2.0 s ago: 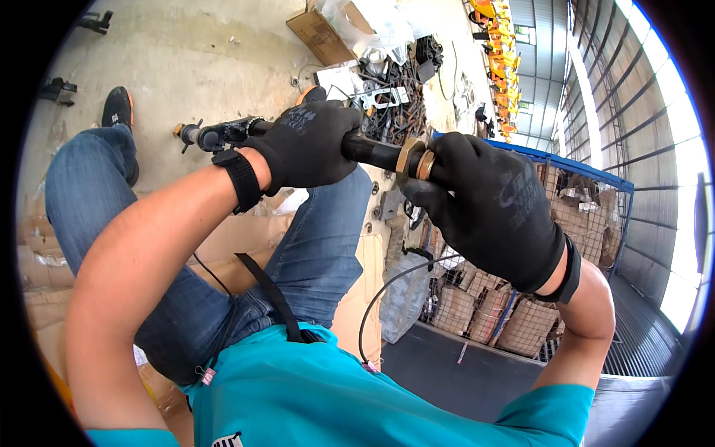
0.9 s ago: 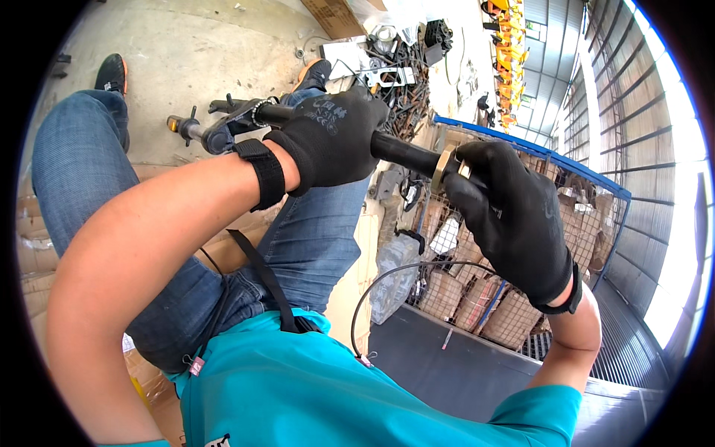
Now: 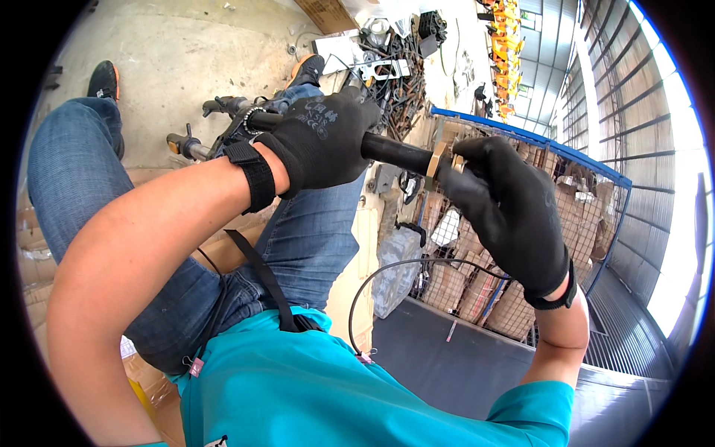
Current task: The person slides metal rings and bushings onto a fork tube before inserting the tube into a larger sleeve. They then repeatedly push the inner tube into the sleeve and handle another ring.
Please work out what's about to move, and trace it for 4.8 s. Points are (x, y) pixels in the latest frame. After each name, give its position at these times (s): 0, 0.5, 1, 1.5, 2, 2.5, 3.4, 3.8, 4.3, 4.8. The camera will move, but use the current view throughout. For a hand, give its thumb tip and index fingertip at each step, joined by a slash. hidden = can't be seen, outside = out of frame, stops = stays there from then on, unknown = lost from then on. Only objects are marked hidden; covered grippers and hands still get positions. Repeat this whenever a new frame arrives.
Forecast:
black fork tube assembly: (382, 150) (381, 147) (382, 141) (378, 120) (326, 42) (305, 0) outside outside outside outside
small brass hex ring nut: (457, 164) (458, 160) (460, 156) (543, 151) (496, 107) (437, 65) hidden hidden hidden hidden
left hand: (360, 148)/(354, 136) (360, 146)/(354, 134) (364, 141)/(357, 127) (355, 121)/(354, 109) (323, 72)/(332, 58) (314, 58)/(322, 49) (291, 61)/(300, 50) (289, 62)/(300, 53) (286, 65)/(298, 57) (286, 69)/(299, 62)
right hand: (450, 184)/(464, 162) (448, 185)/(464, 155) (452, 179)/(467, 142) (536, 164)/(530, 126) (465, 106)/(455, 67) (393, 43)/outside (393, 27)/(421, 12) (383, 24)/(416, 10) (399, 27)/(435, 5) (400, 46)/(444, 2)

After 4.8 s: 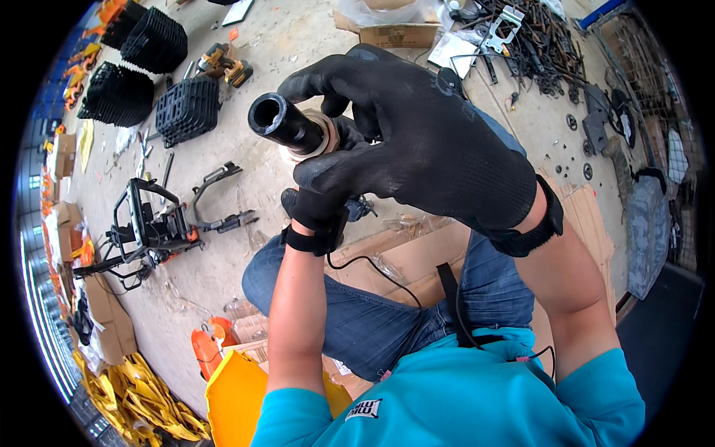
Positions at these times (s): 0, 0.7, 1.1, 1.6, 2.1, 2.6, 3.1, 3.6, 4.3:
black fork tube assembly: (305, 136) (347, 121) (363, 110) (378, 109) (292, 114) (272, 122) (298, 117) (325, 117) (343, 118)
small brass hex ring nut: hidden hidden (452, 163) (316, 90) (383, 51) (378, 56) (314, 73) (250, 99) (280, 99)
left hand: (368, 156)/(371, 144) (377, 145)/(373, 123) (380, 140)/(381, 124) (391, 142)/(393, 124) (354, 137)/(350, 135) (346, 135)/(342, 135) (355, 138)/(349, 131) (365, 135)/(360, 115) (371, 143)/(367, 106)
right hand: (313, 174)/(304, 89) (480, 151)/(464, 141) (462, 153)/(447, 140) (330, 57)/(311, 43) (415, 22)/(382, 21) (397, 30)/(377, 28) (302, 81)/(298, 38) (294, 114)/(268, 89) (310, 131)/(261, 74)

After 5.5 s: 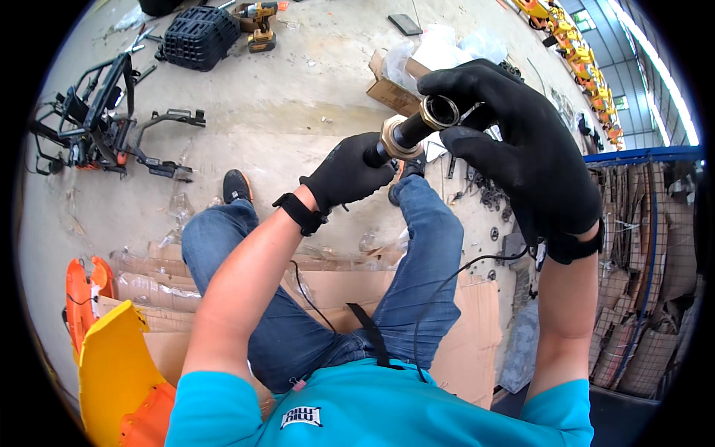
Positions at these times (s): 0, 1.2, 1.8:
black fork tube assembly: (397, 141) (415, 154) (406, 155)
small brass hex ring nut: (439, 112) (481, 113) (466, 122)
left hand: (393, 171)/(399, 156) (398, 177)/(396, 169) (395, 178)/(394, 169)
right hand: (451, 139)/(430, 89) (500, 127)/(473, 86) (479, 146)/(458, 94)

